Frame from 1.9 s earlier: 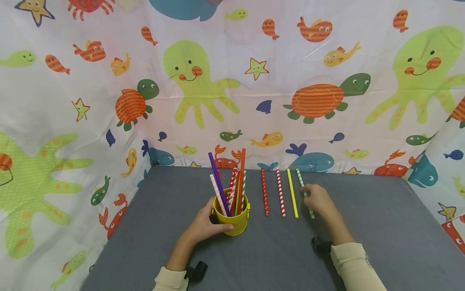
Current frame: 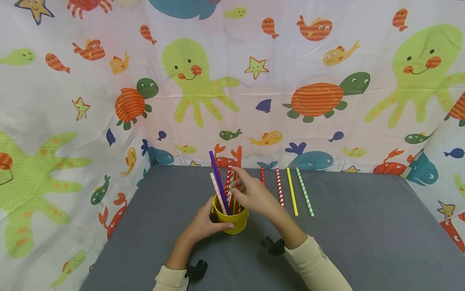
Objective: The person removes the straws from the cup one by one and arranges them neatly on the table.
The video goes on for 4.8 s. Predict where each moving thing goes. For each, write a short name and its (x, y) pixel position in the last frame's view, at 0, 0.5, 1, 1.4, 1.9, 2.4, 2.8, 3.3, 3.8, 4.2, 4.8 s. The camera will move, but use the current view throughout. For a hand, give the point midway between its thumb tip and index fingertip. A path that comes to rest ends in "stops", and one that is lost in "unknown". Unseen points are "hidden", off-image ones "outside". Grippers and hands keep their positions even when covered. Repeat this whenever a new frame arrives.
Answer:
red straw with white spots: (227, 188) (226, 189) (225, 193) (223, 194) (225, 194) (233, 187) (243, 177) (265, 167) (281, 167) (294, 167) (308, 175)
right hand: (233, 179) (229, 177) (226, 185) (226, 198) (227, 198) (235, 186) (244, 177) (263, 164) (283, 160) (293, 166) (309, 173)

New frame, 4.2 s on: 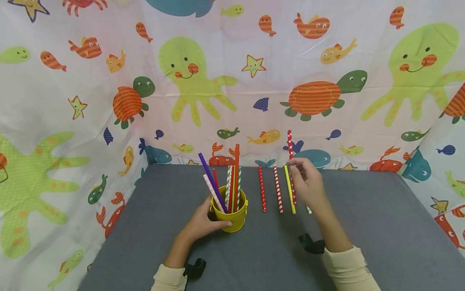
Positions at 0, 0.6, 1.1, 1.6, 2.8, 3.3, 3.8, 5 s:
red straw with white spots: (292, 165) (305, 173) (313, 179) (316, 184) (315, 190) stops
right hand: (291, 165) (306, 171) (313, 178) (316, 182) (312, 188) (302, 181) (279, 179) (207, 182)

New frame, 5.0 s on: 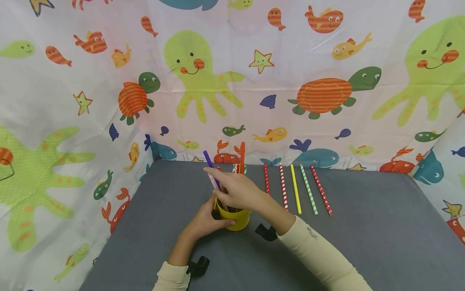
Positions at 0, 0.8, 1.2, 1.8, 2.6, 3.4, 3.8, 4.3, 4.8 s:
pale pink straw: (217, 190) (225, 194) (225, 195) (225, 191) (235, 179) (260, 164) (286, 162) (316, 165) (333, 177)
right hand: (212, 181) (221, 187) (229, 203) (228, 200) (231, 183) (259, 168) (287, 174) (318, 174) (334, 184)

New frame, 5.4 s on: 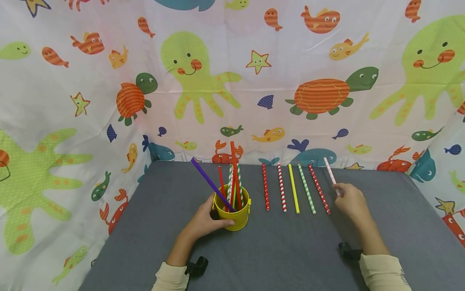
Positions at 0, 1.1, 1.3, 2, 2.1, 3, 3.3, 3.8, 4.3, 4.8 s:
long purple straw: (213, 185) (213, 185) (213, 185) (213, 185) (213, 185) (208, 188) (209, 187) (211, 178) (221, 162) (260, 148)
right hand: (336, 193) (324, 190) (304, 188) (237, 191) (230, 195) (225, 207) (225, 205) (223, 197) (226, 186) (257, 169)

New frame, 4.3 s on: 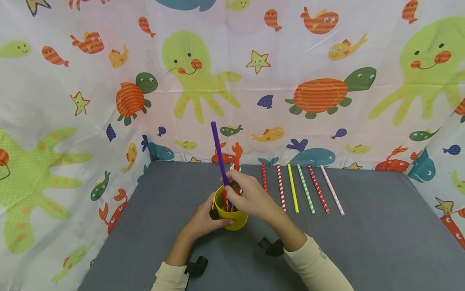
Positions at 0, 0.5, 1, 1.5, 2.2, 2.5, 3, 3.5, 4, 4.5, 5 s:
long purple straw: (221, 162) (260, 148) (300, 147) (333, 153) (347, 178) (351, 190) (355, 201) stops
right hand: (226, 185) (256, 168) (296, 165) (331, 167) (350, 188) (355, 198) (357, 207) (355, 206) (354, 206) (331, 193) (281, 184)

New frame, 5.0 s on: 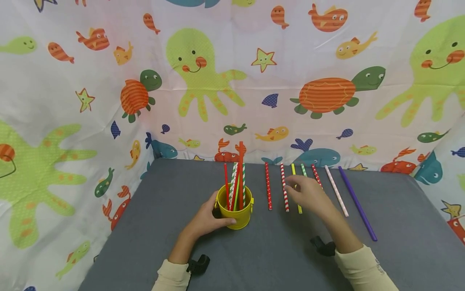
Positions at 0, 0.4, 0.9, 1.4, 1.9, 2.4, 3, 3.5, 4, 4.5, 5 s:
long orange straw: (240, 175) (240, 175) (240, 175) (241, 178) (235, 182) (233, 184) (229, 185) (242, 172) (272, 152) (289, 158) (322, 172)
right hand: (285, 184) (257, 161) (242, 152) (244, 153) (233, 176) (232, 195) (233, 203) (237, 180) (265, 166) (294, 170) (325, 180)

